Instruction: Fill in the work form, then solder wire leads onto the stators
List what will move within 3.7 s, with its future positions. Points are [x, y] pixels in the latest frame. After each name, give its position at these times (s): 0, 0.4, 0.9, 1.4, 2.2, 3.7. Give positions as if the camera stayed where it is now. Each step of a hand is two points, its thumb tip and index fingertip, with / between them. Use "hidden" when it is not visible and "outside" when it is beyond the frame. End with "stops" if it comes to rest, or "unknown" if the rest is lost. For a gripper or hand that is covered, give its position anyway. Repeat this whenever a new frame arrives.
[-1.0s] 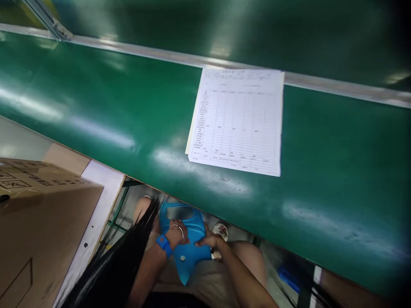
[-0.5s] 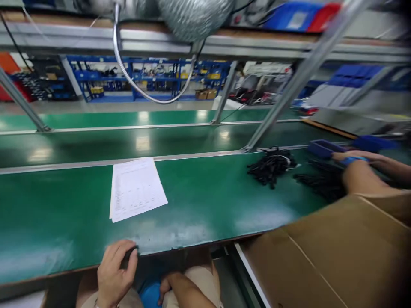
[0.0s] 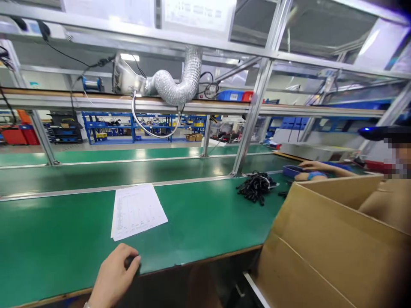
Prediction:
white paper work form: [137, 211] [137, 209] [132, 191] [122, 122] [122, 122] [141, 185]
fume extractor nozzle with foil hose: [130, 79] [130, 79] [130, 79] [120, 75] [142, 184] [140, 184]
left hand: [139, 254]/[140, 256] [129, 197]/[130, 192] [98, 82]/[103, 80] [114, 51]/[111, 59] [126, 185]/[129, 192] [123, 181]/[129, 185]
right hand: [174, 297]/[171, 288] [157, 228]/[153, 215] [145, 190]/[142, 179] [108, 78]/[126, 73] [145, 179]/[137, 174] [135, 244]/[146, 222]

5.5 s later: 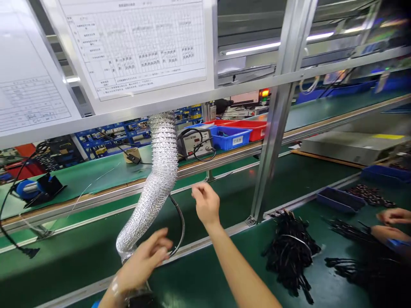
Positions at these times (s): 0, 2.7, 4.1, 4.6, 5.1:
soldering iron stand with sponge: hidden [169, 138] hidden hidden [179, 204]
left hand: [163, 247]/[165, 233] [160, 127]/[155, 130] unknown
right hand: [195, 190]/[192, 192] [193, 123]/[201, 124] unknown

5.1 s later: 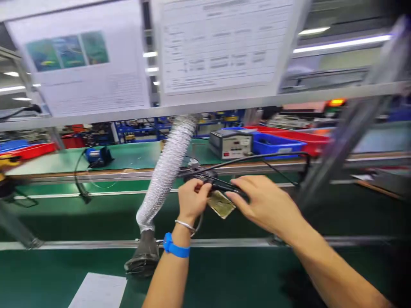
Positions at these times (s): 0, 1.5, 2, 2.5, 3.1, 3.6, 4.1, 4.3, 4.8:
soldering iron stand with sponge: [212, 193] [198, 269] [187, 259] [190, 261] [193, 255] [196, 256] stops
black corded soldering iron: hidden [220, 265] [223, 281] [225, 293] [242, 301] [246, 304] outside [242, 307] outside
left hand: [212, 184]/[210, 192] [194, 256]/[191, 265] [186, 258]/[184, 264] [191, 263]/[188, 253] [218, 272]/[236, 271] [221, 276]/[243, 274] [223, 281]/[245, 281] [222, 284]/[243, 281] [221, 291]/[242, 281]

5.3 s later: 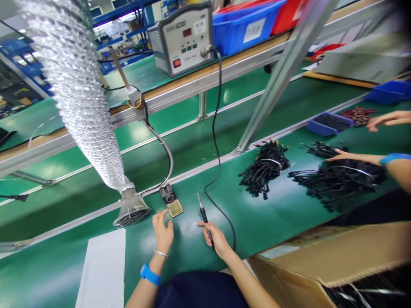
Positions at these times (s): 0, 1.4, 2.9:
soldering iron stand with sponge: [171, 199] [156, 208] [163, 202]
black corded soldering iron: [204, 216] [165, 216] [165, 216]
right hand: [202, 220]/[198, 224] [159, 191]/[163, 193] [153, 62]/[178, 14]

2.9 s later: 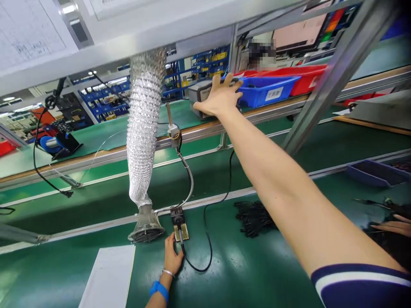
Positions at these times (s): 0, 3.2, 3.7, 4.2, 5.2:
soldering iron stand with sponge: [179, 222] [182, 216] [184, 222] [186, 218] [186, 209]
right hand: [194, 104]/[219, 76] [182, 222]/[189, 208] [179, 221]/[189, 209] [184, 220]/[191, 213] [189, 229]/[197, 217]

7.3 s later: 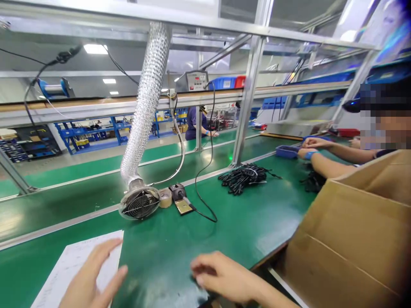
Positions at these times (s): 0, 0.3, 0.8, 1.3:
right hand: [197, 278]/[194, 267] [177, 223]/[187, 203] [182, 216]/[185, 203] [165, 217]/[165, 206]

